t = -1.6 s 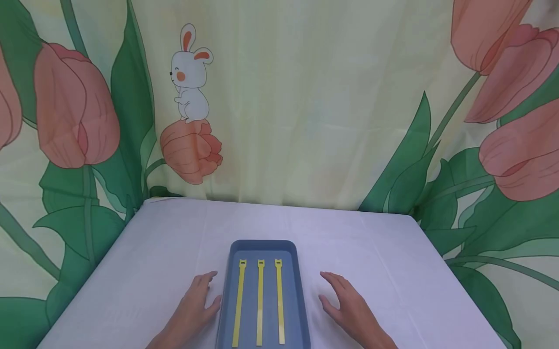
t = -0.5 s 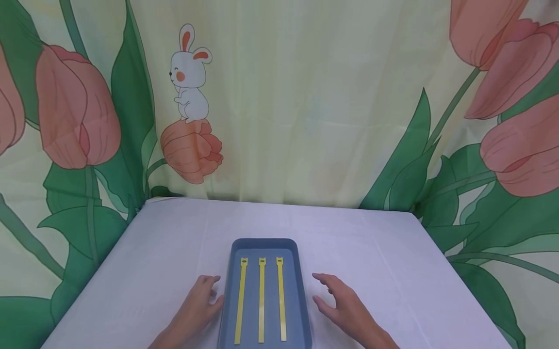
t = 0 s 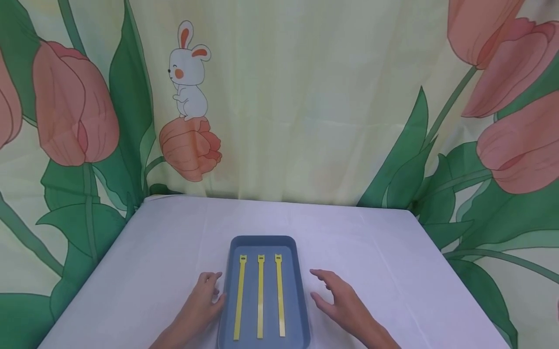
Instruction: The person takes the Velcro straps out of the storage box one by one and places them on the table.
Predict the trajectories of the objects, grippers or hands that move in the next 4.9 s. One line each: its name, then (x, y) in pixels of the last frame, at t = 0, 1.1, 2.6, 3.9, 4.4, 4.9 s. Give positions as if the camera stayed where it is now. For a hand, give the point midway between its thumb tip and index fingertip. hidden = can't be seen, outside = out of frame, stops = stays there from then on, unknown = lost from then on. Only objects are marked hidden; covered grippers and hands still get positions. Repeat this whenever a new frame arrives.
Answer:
right hand: (313, 284) (308, 284) (301, 283) (288, 285) (285, 285) (282, 287)

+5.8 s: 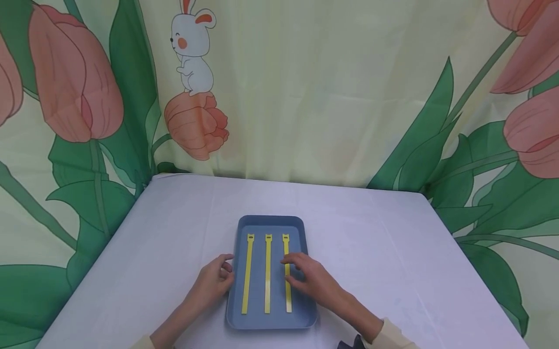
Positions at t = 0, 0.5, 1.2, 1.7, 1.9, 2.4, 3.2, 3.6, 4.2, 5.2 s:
right hand: (285, 272) (283, 270) (273, 270) (270, 265) (268, 261) (265, 257) (260, 257) (260, 256) (259, 247) (254, 251)

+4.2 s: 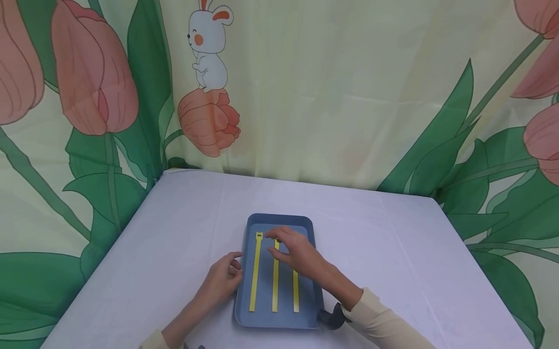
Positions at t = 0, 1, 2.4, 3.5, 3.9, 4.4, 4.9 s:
right hand: (269, 246) (264, 250) (256, 280) (252, 280) (251, 279) (253, 276) (263, 268)

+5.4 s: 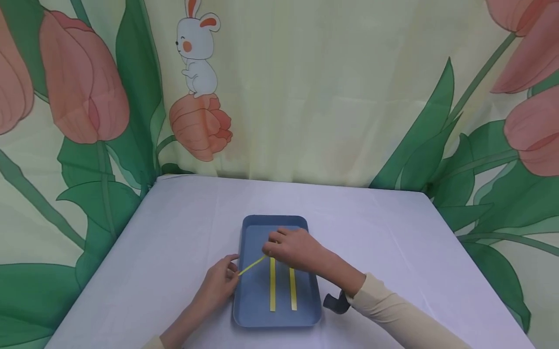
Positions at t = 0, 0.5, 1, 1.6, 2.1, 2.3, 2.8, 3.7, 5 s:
yellow Velcro strap: (272, 253) (293, 241) (308, 237) (319, 227) (330, 231) (335, 234) (335, 249) (332, 256) (334, 257)
right hand: (272, 255) (291, 245) (305, 238) (319, 221) (331, 224) (335, 228) (338, 243) (335, 251) (340, 241)

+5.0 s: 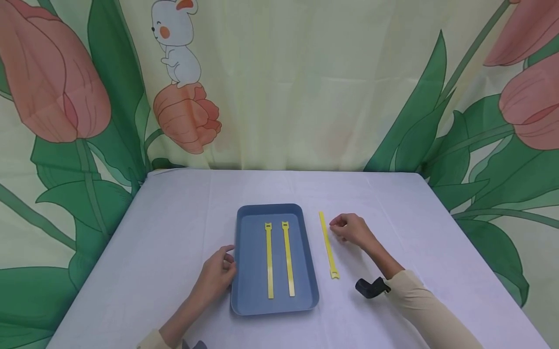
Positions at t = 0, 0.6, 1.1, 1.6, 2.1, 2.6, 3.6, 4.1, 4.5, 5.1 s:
right hand: (334, 228) (325, 224) (316, 228) (307, 229) (299, 230) (296, 228) (287, 227) (280, 228) (275, 232) (270, 239)

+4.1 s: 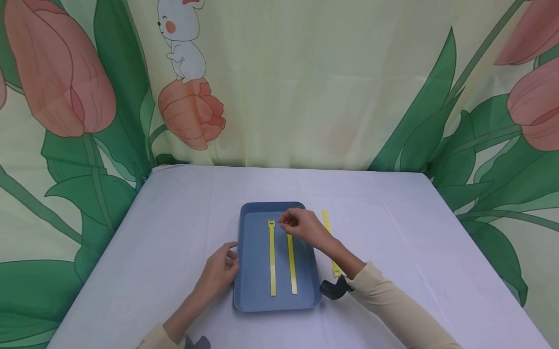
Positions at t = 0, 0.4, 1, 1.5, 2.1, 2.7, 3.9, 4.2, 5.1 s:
right hand: (283, 226) (278, 230) (274, 237) (275, 243) (271, 252) (271, 259) (267, 258) (266, 258) (263, 261)

